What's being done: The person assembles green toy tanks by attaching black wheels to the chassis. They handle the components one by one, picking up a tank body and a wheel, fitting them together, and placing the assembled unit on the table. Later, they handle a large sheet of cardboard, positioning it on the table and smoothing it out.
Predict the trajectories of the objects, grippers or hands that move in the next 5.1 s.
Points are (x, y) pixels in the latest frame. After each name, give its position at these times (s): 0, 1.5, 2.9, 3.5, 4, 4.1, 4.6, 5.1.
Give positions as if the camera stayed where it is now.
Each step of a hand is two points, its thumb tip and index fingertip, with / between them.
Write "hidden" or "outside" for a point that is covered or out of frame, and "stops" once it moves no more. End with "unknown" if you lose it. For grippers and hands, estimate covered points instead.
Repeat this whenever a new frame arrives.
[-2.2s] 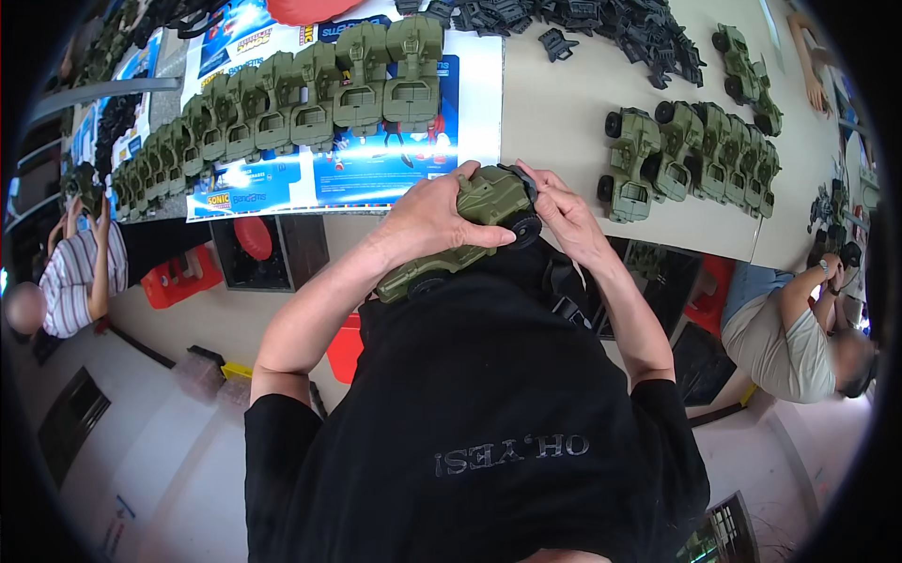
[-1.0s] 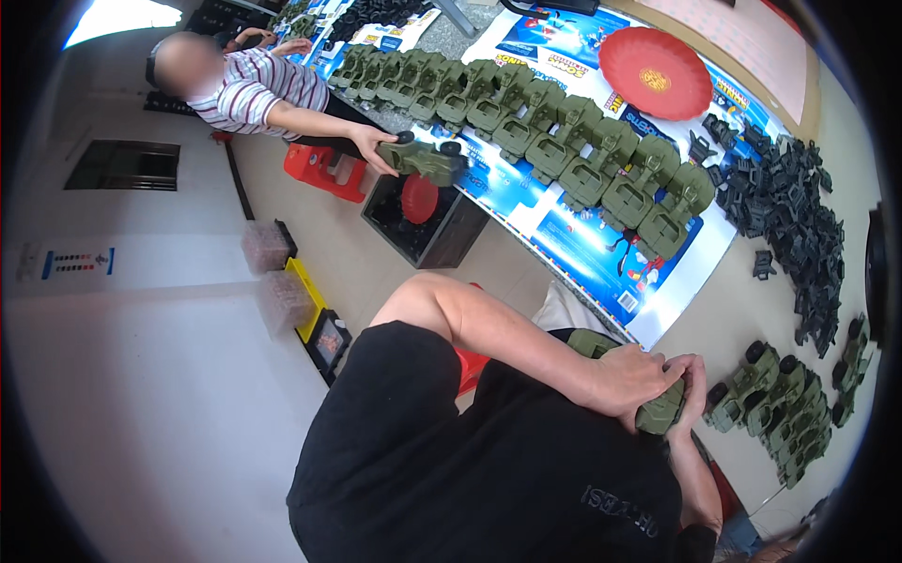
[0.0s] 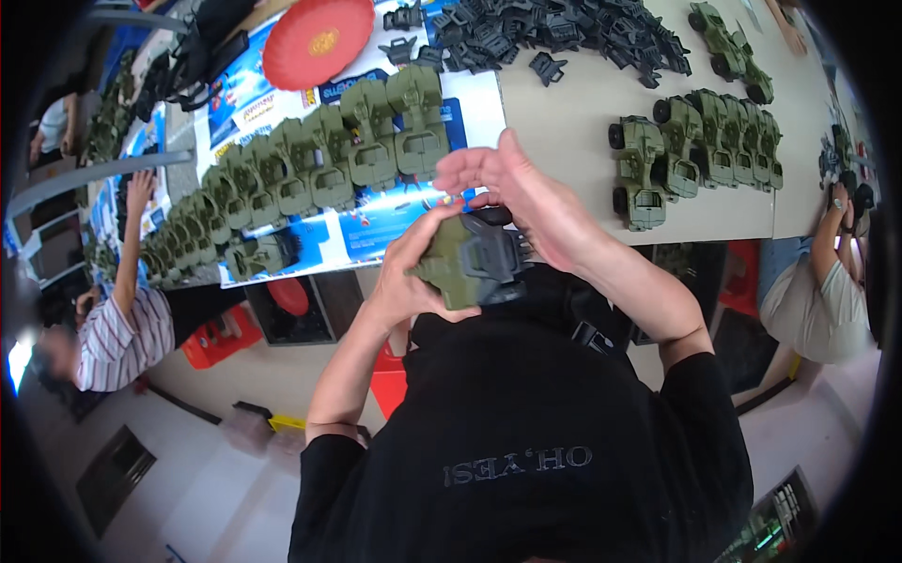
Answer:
green toy vehicle: (458, 260) (575, 170) (626, 143) stops
green toy vehicle: (419, 120) (419, 120) (503, 184) (468, 225) (507, 229) (502, 230) stops
black plastic toy bumper: (496, 255) (588, 119) hidden hidden hidden hidden hidden hidden
black plastic toy bumper: (547, 68) (547, 68) (547, 68) (537, 85) (576, 188) (557, 215) (558, 240) (535, 210)
left hand: (482, 310)/(455, 202) (577, 151)/(545, 125) (526, 227)/(469, 130) (485, 272)/(440, 171) (516, 276)/(502, 174) (516, 275)/(505, 175) (510, 286)/(509, 188) (510, 278)/(498, 181)
right hand: (509, 129)/(442, 174) (567, 201)/(602, 161) (530, 228)/(527, 166) (534, 82)/(551, 84) (575, 203)/(577, 154) (548, 243)/(548, 176) (559, 252)/(540, 207) (550, 197)/(549, 164)

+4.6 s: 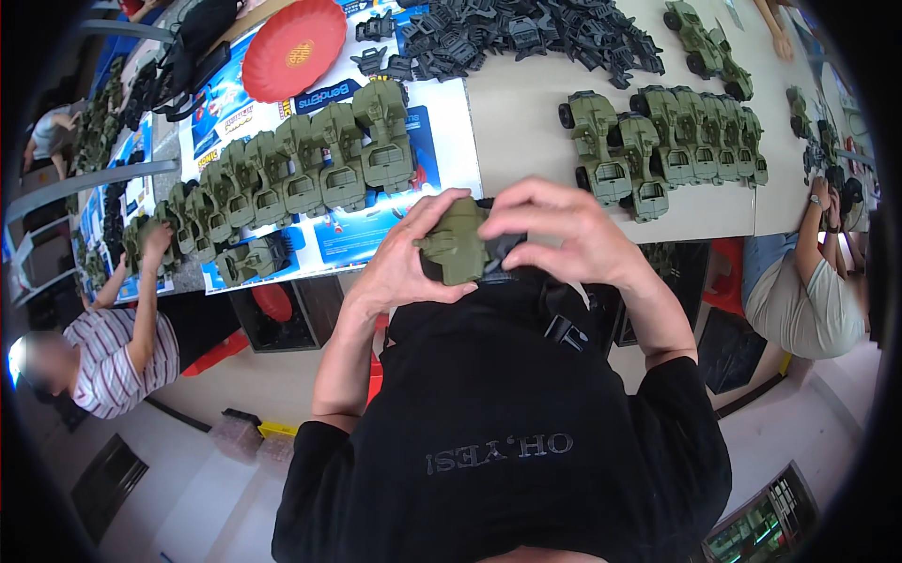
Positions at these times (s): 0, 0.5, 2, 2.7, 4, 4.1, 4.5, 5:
green toy vehicle: (457, 242) (458, 237) (456, 280) (460, 329) (608, 149) (609, 151) (604, 148) (579, 151)
black plastic toy bumper: (503, 242) (483, 214) (509, 256) (526, 328) (581, 95) (582, 97) (579, 95) hidden
left hand: (470, 288)/(467, 193) (470, 280)/(456, 186) (495, 309)/(458, 232) (488, 360)/(475, 279) (595, 156)/(545, 105) (591, 159)/(547, 107) (588, 161)/(557, 116) (541, 152)/(518, 130)
right hand: (511, 254)/(488, 211) (503, 200)/(501, 168) (501, 187)/(467, 214) (489, 282)/(457, 273) (651, 168)/(687, 170) (675, 169)/(693, 176) (758, 186)/(769, 200) (745, 157)/(744, 153)

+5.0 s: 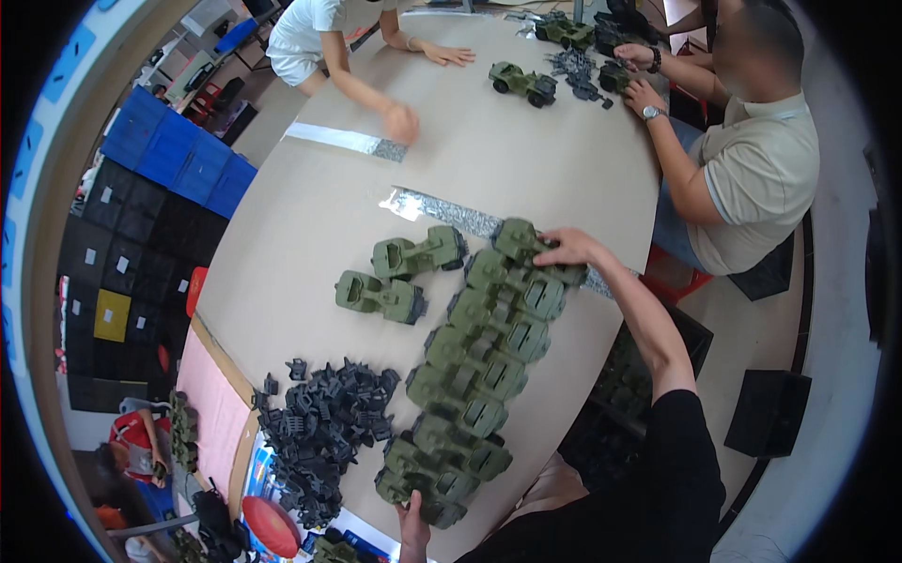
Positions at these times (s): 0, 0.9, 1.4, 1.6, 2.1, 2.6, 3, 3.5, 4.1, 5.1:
green toy vehicle: (420, 495) (397, 513) stops
large beige cardboard sheet: (388, 352) (388, 352) (388, 352) (388, 352) (404, 355) (393, 352) (400, 344) (399, 363) (406, 354) (405, 363)
left hand: (417, 496)/(400, 485) (397, 509)/(384, 500) (398, 512)/(388, 505) (398, 513)/(396, 511) (372, 272)/(367, 263) (444, 218)/(423, 200) (448, 216)/(425, 201) (439, 218)/(423, 203) unknown
right hand: (537, 264)/(541, 239) (551, 245)/(567, 217) (560, 253)/(571, 227) (564, 254)/(575, 230) (623, 259)/(641, 255) (622, 275)/(646, 279) (623, 278)/(638, 282) (625, 273)/(642, 275) (630, 267)/(645, 275) (614, 255)/(625, 251)

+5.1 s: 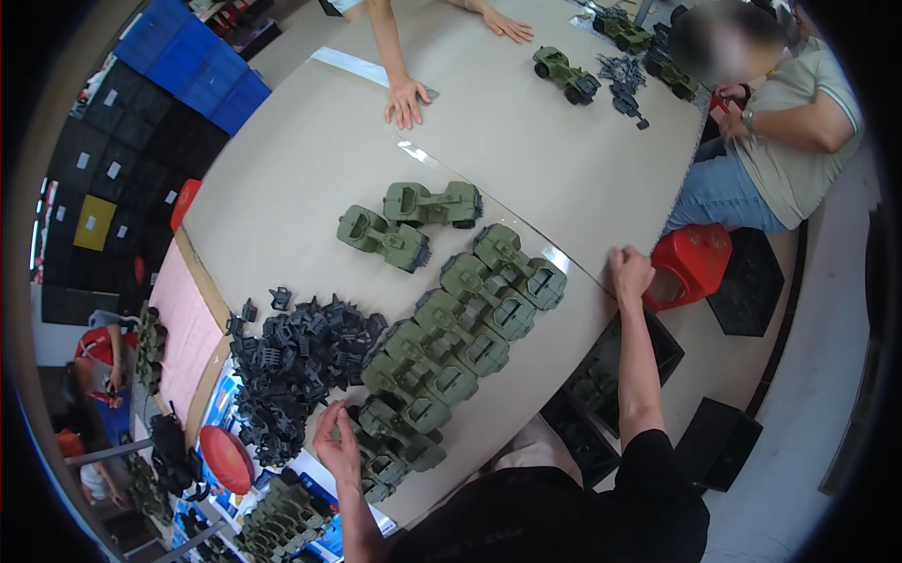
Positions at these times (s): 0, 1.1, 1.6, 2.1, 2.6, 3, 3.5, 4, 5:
green toy vehicle: (366, 474) (366, 474) (366, 474) (357, 462) (372, 451) (356, 468) stops
green toy vehicle: (300, 504) (300, 504) (300, 504) (300, 504) (300, 504) (300, 504) (300, 487) (315, 534) outside
black plastic toy bumper: hidden hidden hidden hidden hidden hidden (310, 423) (327, 509) (292, 519)
left hand: (342, 412)/(342, 403) (380, 354)/(366, 334) (389, 438)/(360, 438) (370, 469)/(350, 465) (398, 461)/(373, 440) (335, 495)/(328, 486) (310, 473)/(278, 468) (311, 537)/(293, 507) outside/(302, 546)
right hand: (613, 256)/(624, 255) (566, 276)/(577, 264) (532, 288)/(543, 242) (456, 440)/(468, 409) (465, 423)/(486, 395) (284, 395)/(294, 356) (308, 432)/(311, 424) (327, 514)/(321, 489) (294, 522)/(281, 513)

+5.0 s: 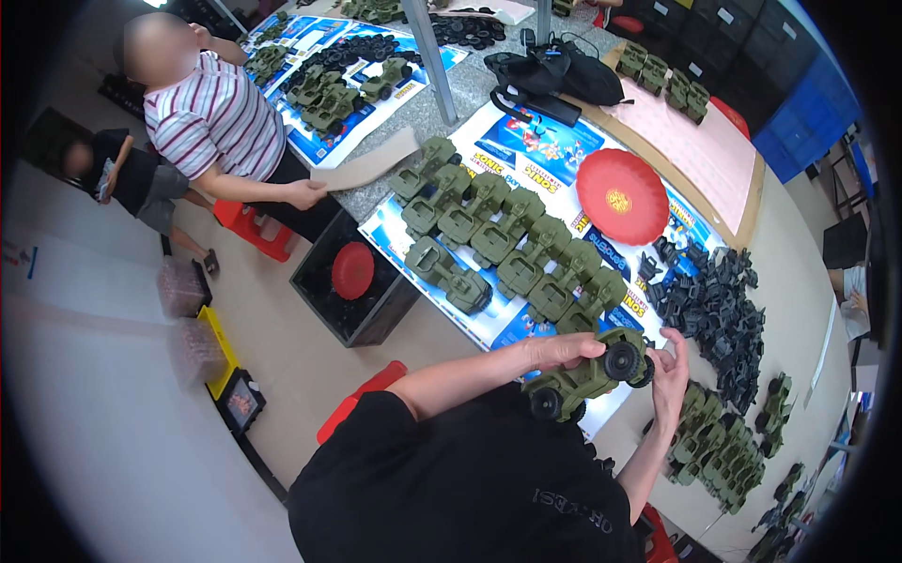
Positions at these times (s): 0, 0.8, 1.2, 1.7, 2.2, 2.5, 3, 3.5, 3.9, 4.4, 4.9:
green toy vehicle: (585, 374) (584, 376) (577, 358) (604, 356) (601, 359) (605, 361) (586, 365) (584, 375) (583, 375) (580, 383) (555, 419)
black plastic toy bumper: (654, 352) (662, 345) (664, 362) (651, 369) (631, 370) (636, 369) (635, 352) (638, 361) (635, 359) (622, 381) (591, 441)
left hand: (600, 344)/(620, 364) (592, 353)/(617, 360) (589, 360)/(609, 308) (579, 391)/(618, 321) (576, 393)/(620, 328) (579, 395)/(622, 329) (610, 382)/(607, 344) (613, 388)/(608, 355) (613, 388)/(605, 353) (594, 410)/(601, 361) (535, 459)/(588, 397)
right hand: (649, 352)/(656, 334) (652, 360)/(668, 333) (657, 372)/(673, 345) (635, 388)/(663, 346) (619, 394)/(637, 352) (631, 387)/(643, 350) (639, 364)/(634, 340) (643, 372)/(636, 348) (639, 371)/(635, 348) (648, 356)/(621, 374) (620, 397)/(579, 397)

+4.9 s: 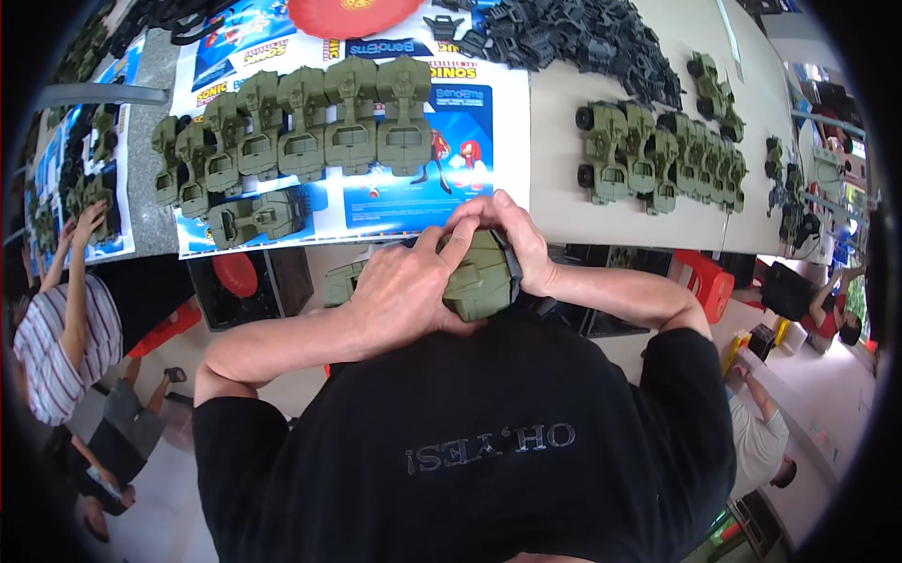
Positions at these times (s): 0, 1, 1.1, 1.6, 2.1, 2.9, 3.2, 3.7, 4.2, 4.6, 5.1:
green toy vehicle: (440, 277) (492, 174) (511, 168) (554, 149) (565, 156) stops
black plastic toy bumper: (509, 263) (539, 151) (552, 143) hidden hidden hidden hidden hidden hidden hidden hidden
blue and white printed sheet: (345, 96) (345, 96) (345, 96) (345, 96) (345, 96) (323, 94) (326, 95) (337, 96) stops
left hand: (465, 327)/(463, 218) (531, 196)/(499, 133) (550, 178)/(508, 125) (576, 145)/(528, 112) (282, 146)/(284, 138) (181, 155)/(183, 157) (183, 142)/(188, 139) (187, 101)/(188, 99) (182, 131)/(178, 131) (152, 182)/(138, 182) (165, 227)/(147, 222)
right hand: (500, 191)/(454, 225) (568, 127)/(558, 127) (584, 155)/(571, 156) (566, 180)/(591, 162) (566, 142)/(573, 126) (397, 149)/(413, 116) (403, 147)/(418, 115) (409, 148)/(423, 117) (411, 148)/(427, 118) (411, 148)/(425, 119) (451, 206)/(459, 183)

